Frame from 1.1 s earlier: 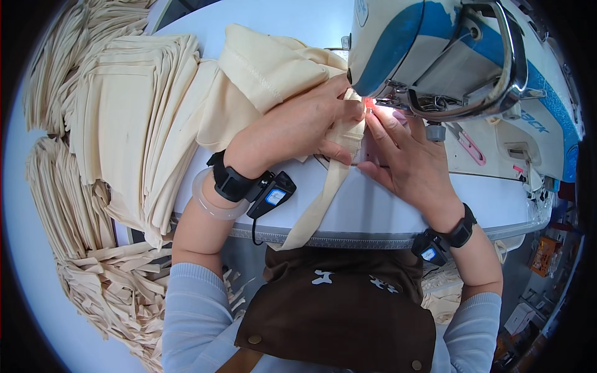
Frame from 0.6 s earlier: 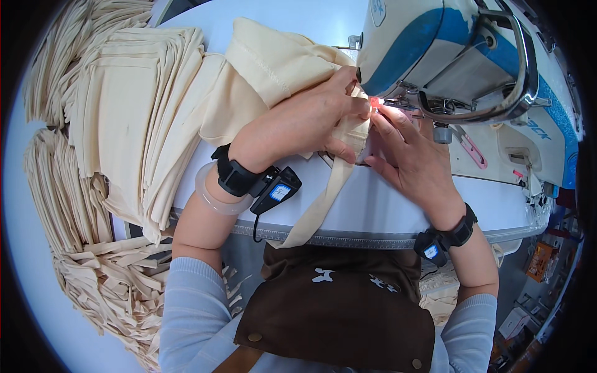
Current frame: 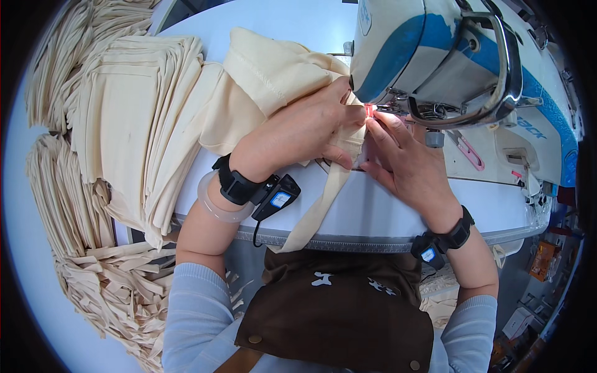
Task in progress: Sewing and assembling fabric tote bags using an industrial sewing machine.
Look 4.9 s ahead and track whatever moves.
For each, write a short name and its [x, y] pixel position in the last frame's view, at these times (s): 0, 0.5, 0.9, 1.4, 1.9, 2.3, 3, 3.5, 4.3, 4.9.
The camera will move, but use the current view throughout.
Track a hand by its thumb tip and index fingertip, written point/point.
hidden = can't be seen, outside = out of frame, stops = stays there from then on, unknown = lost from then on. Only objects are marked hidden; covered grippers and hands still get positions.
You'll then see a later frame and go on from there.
left hand: [342, 160]/[350, 118] [344, 162]/[353, 118] [343, 162]/[350, 122] [344, 162]/[350, 131] [346, 164]/[350, 131] [345, 162]/[348, 131] [344, 165]/[349, 134] [345, 165]/[346, 135] [346, 158]/[353, 126] [347, 161]/[353, 128]
right hand: [365, 159]/[365, 115] [370, 155]/[367, 116] stops

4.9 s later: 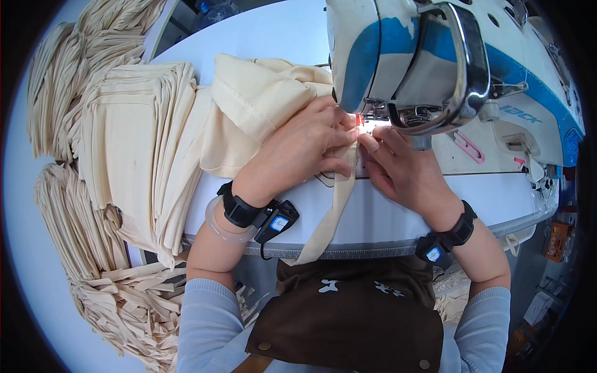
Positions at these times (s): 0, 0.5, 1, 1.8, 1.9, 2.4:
cream fabric tote bag with straps: [269, 107] [268, 105] [259, 116] [265, 166] [268, 179] [269, 209]
left hand: [341, 170]/[344, 137] [341, 166]/[346, 128] [321, 159]/[326, 130] [303, 206]/[297, 199] [275, 209]/[278, 203] [313, 266]/[311, 267]
right hand: [369, 160]/[352, 126] [369, 158]/[353, 125] [376, 170]/[364, 146] [363, 185]/[358, 171] [353, 195]/[346, 179] [343, 216]/[330, 210]

